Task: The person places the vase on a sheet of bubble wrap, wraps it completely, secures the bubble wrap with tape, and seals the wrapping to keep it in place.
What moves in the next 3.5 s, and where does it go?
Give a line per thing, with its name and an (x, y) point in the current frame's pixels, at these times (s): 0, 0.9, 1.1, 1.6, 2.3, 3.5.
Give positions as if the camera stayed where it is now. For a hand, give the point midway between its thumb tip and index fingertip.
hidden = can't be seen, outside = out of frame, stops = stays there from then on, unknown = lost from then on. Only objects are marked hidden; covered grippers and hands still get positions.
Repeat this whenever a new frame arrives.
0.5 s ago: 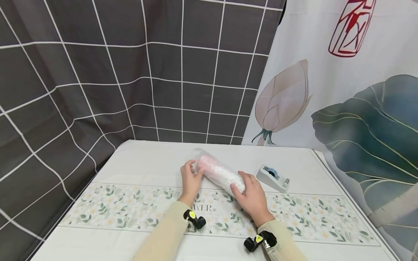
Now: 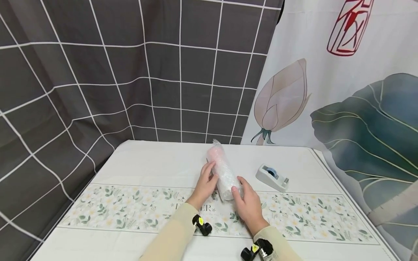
left hand: (218, 168) (219, 169) (218, 170) (217, 170) (214, 169) (210, 168)

